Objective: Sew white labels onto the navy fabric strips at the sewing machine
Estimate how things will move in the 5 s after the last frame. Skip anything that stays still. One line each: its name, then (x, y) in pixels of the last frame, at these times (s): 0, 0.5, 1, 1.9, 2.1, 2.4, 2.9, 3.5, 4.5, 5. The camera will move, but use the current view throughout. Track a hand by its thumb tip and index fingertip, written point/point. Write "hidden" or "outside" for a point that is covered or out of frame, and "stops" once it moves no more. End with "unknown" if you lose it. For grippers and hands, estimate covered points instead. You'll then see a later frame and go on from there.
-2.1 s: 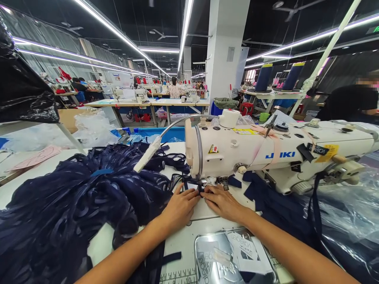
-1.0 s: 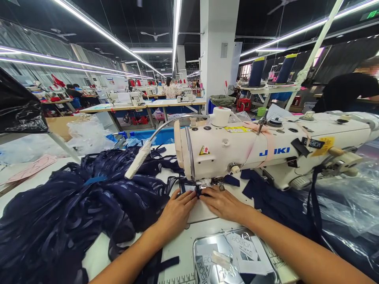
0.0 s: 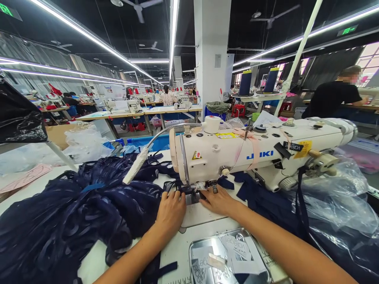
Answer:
navy fabric strip: (182, 190) (184, 190) (185, 191) (186, 192) (184, 192) (174, 191) hidden hidden hidden hidden
navy fabric strip: (153, 268) (153, 268) (153, 268) (153, 268) (153, 268) (153, 268) (174, 277) (199, 209) (192, 220) (192, 224)
white label: hidden hidden hidden hidden hidden hidden hidden hidden (217, 221) (197, 214)
left hand: (183, 202)/(184, 197) (185, 197)/(187, 196) (185, 197)/(188, 196) (187, 192)/(188, 192) (187, 193)/(188, 192) (171, 214)/(174, 208) (166, 252)/(175, 256) (202, 208)/(200, 212) (203, 212)/(198, 216) (201, 210)/(199, 219)
right hand: (201, 201)/(201, 192) (212, 205)/(208, 208) (209, 206)/(207, 209) (204, 206)/(202, 207) (207, 203)/(203, 205) (213, 197)/(205, 198) (216, 202)/(215, 200) (243, 258)/(248, 256) (221, 218)/(221, 221) (200, 206)/(201, 210)

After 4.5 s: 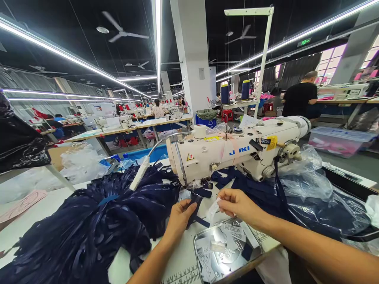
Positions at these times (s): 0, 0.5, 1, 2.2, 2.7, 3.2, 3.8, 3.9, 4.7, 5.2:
navy fabric strip: (192, 210) (193, 213) (194, 215) (194, 204) (189, 211) (189, 213) (194, 211) (195, 211) (191, 213) (195, 201)
white label: (213, 209) (196, 207) (197, 203) hidden hidden hidden hidden hidden hidden hidden
small navy fabric tab: hidden hidden hidden (228, 173) (202, 206) (200, 207) (199, 207) (200, 206) (195, 211) (196, 197)
left hand: (201, 204)/(198, 209) (199, 202)/(199, 211) (201, 206)/(199, 209) (194, 209)/(193, 212) (188, 215)/(186, 220) (188, 215)/(186, 221) (191, 213)/(192, 216) (192, 213)/(192, 216) (191, 220)/(189, 221) (198, 212)/(200, 213)
right hand: (216, 205)/(217, 209) (199, 200)/(200, 204) (198, 202)/(201, 204) (223, 176)/(221, 178) (203, 210)/(203, 207) (202, 205)/(202, 209) (200, 204)/(201, 210) (200, 204)/(201, 211) (203, 214)/(199, 216) (207, 202)/(197, 200)

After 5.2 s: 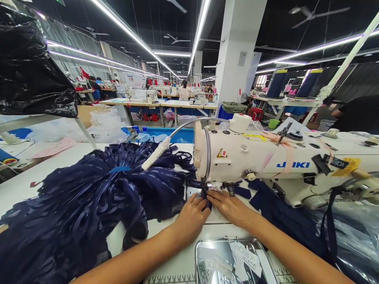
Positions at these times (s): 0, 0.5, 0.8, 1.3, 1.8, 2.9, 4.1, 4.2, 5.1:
navy fabric strip: (205, 199) (205, 199) (205, 197) (205, 194) (195, 192) (193, 186) (195, 186) (196, 188) (197, 190)
left hand: (205, 212)/(207, 213) (205, 210)/(207, 212) (206, 207)/(208, 209) (207, 202)/(208, 204) (182, 191)/(193, 186) (195, 210)/(204, 202) (191, 195)/(193, 189) (193, 193)/(196, 188) (196, 193)/(198, 190)
right hand: (218, 204)/(206, 198) (219, 203)/(206, 197) (217, 200)/(206, 195) (217, 197)/(206, 192) (211, 209)/(206, 201) (215, 204)/(206, 201) (210, 201)/(210, 191) (212, 206)/(212, 196) (218, 207)/(215, 210)

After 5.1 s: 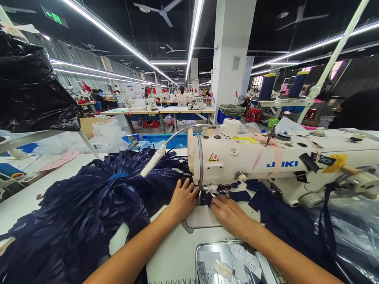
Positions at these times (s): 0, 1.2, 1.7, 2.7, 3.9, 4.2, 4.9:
navy fabric strip: hidden (136, 264) (193, 214) (212, 221) (200, 224) (201, 224) (183, 214)
small navy fabric tab: (206, 199) (210, 199) (219, 195) hidden hidden hidden hidden
left hand: (196, 197)/(198, 194) (136, 218)/(152, 205) (188, 202)/(188, 206) (211, 217)/(213, 216) (212, 214)/(205, 220) (212, 214)/(205, 219) (196, 210)/(192, 216)
right hand: (218, 210)/(215, 214) (221, 203)/(216, 205) (232, 211)/(233, 213) (270, 260)/(270, 268) (209, 210)/(211, 212) (209, 210)/(212, 213) (229, 207)/(227, 205)

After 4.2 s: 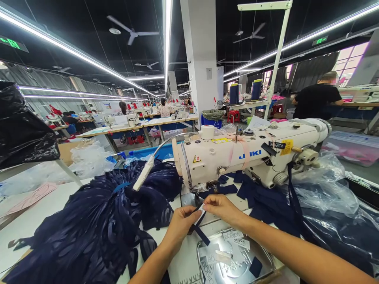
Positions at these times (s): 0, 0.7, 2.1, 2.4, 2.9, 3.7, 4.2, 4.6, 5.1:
navy fabric strip: (196, 221) (179, 216) (196, 214) (197, 211) (198, 212) (197, 211) (199, 202) stops
white label: (201, 212) hidden hidden hidden hidden hidden (191, 202) (191, 200) (192, 198)
small navy fabric tab: hidden hidden (208, 208) (202, 207) (201, 209) (199, 206) (200, 198) stops
left hand: (204, 210)/(201, 217) (191, 210)/(188, 217) (194, 218)/(193, 223) (192, 216)/(194, 218) (195, 217)/(195, 219) (195, 223)/(196, 224) (200, 216)/(202, 218) (200, 215)/(203, 214) (200, 210)/(202, 212)
right hand: (202, 207)/(205, 210) (221, 202)/(219, 201) (210, 208)/(212, 214) (204, 207)/(205, 213) (203, 208)/(203, 213) (209, 211)/(202, 212) (211, 205)/(201, 202) (211, 203)/(200, 200) (211, 200)/(200, 198)

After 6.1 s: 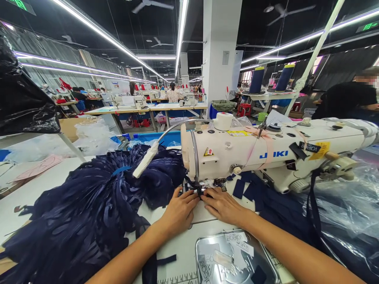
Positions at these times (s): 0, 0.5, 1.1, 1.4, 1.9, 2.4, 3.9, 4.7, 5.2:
navy fabric strip: (149, 262) (149, 262) (149, 262) (149, 262) (149, 262) (149, 262) (157, 253) (201, 212) (203, 208)
small navy fabric tab: (200, 191) (200, 191) (203, 193) (202, 193) (203, 194) (206, 195) (209, 192) (214, 192) (214, 192)
left hand: (190, 209)/(203, 201) (188, 210)/(201, 200) (187, 198)/(198, 192) (188, 196)/(191, 190) (191, 194)/(195, 190) (192, 192)/(195, 189) (150, 241)/(158, 245) (203, 211)/(201, 211) (206, 204)/(205, 206)
right hand: (206, 205)/(201, 199) (206, 205)/(200, 197) (206, 202)/(202, 190) (206, 199)/(206, 191) (217, 202)/(213, 204) (213, 205)/(210, 205) (216, 197)/(215, 195) (240, 220)/(242, 225) outside

